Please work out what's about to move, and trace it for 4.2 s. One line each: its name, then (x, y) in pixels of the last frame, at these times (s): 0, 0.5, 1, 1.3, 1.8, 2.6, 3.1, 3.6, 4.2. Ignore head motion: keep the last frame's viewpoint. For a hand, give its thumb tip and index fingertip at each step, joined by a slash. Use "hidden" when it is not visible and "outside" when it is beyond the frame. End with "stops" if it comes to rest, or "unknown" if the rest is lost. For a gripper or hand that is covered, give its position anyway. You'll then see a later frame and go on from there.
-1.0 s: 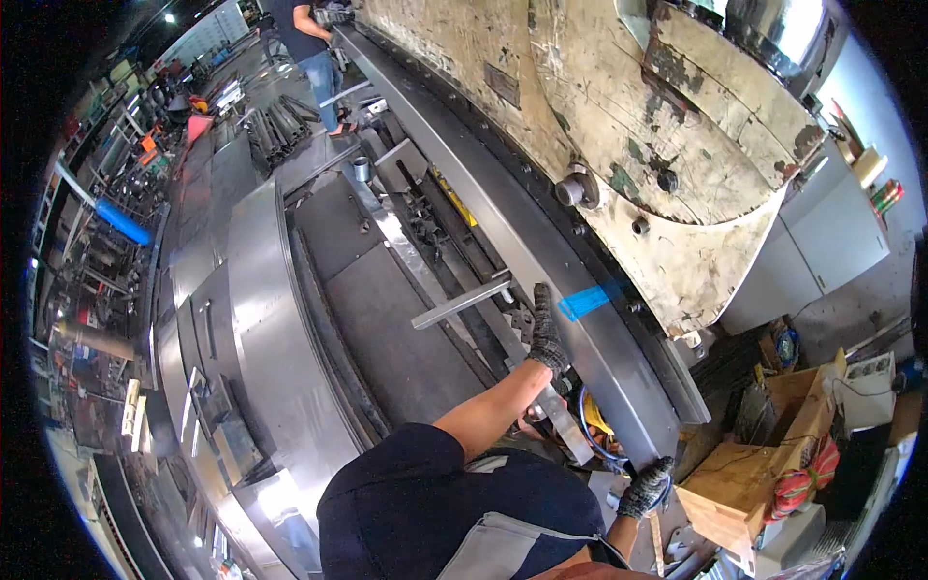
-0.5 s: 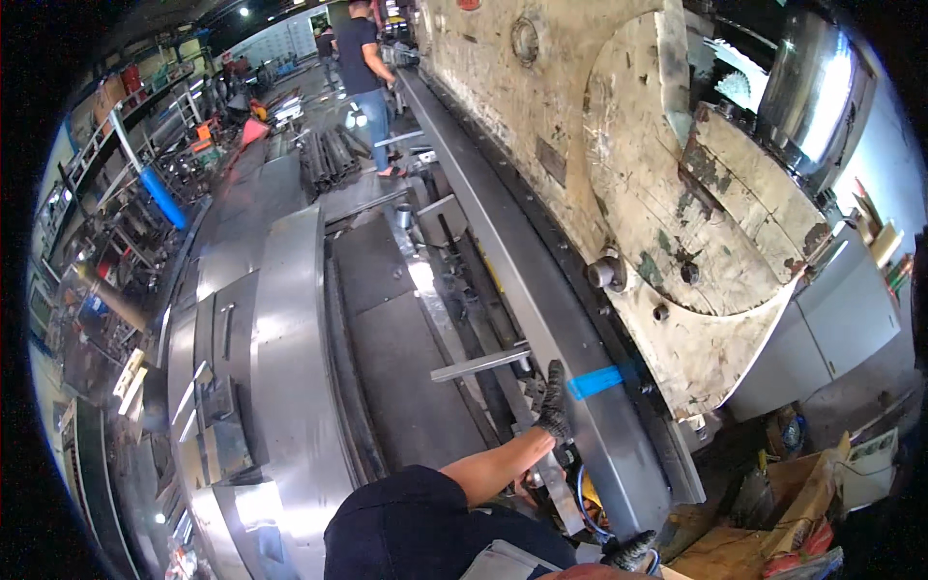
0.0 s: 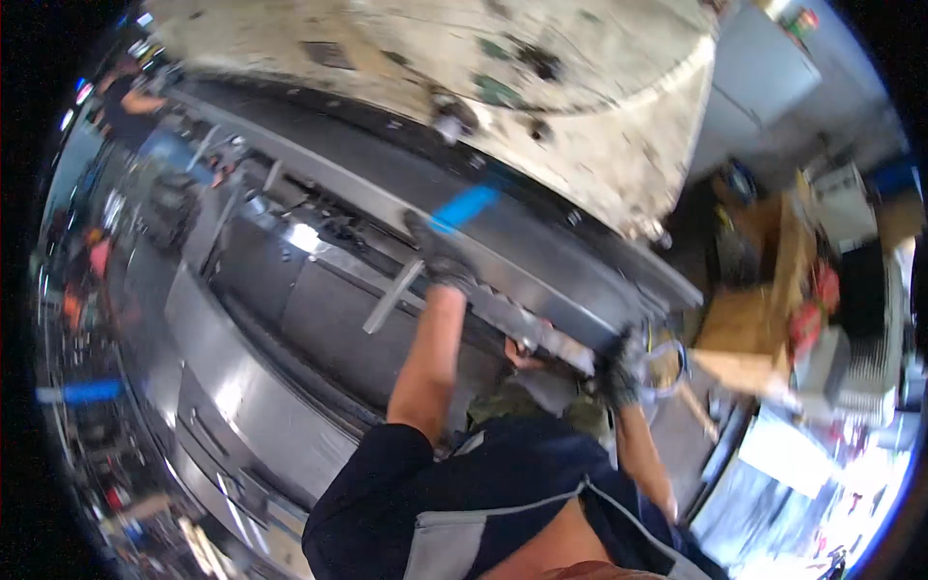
long bent steel sheet with blue tape: (435, 200) (404, 188) (404, 192) (407, 189) (402, 188) (509, 248) (535, 272) (539, 264) (528, 264)
left hand: (403, 215)/(434, 203) (347, 191)/(350, 200) (338, 188)/(363, 186) (342, 180)/(369, 185) (330, 179)/(328, 177) (471, 268)/(492, 258) (529, 303)/(553, 287) (508, 275)/(528, 261) (459, 252)/(486, 234)
right hand: (603, 341)/(626, 324) (682, 150)/(680, 129) (664, 135)/(679, 120) (661, 143)/(681, 126) (649, 140)/(669, 123) (659, 130)/(685, 108) (647, 131)/(674, 108) (765, 334)/(763, 331) (744, 398)/(724, 395)

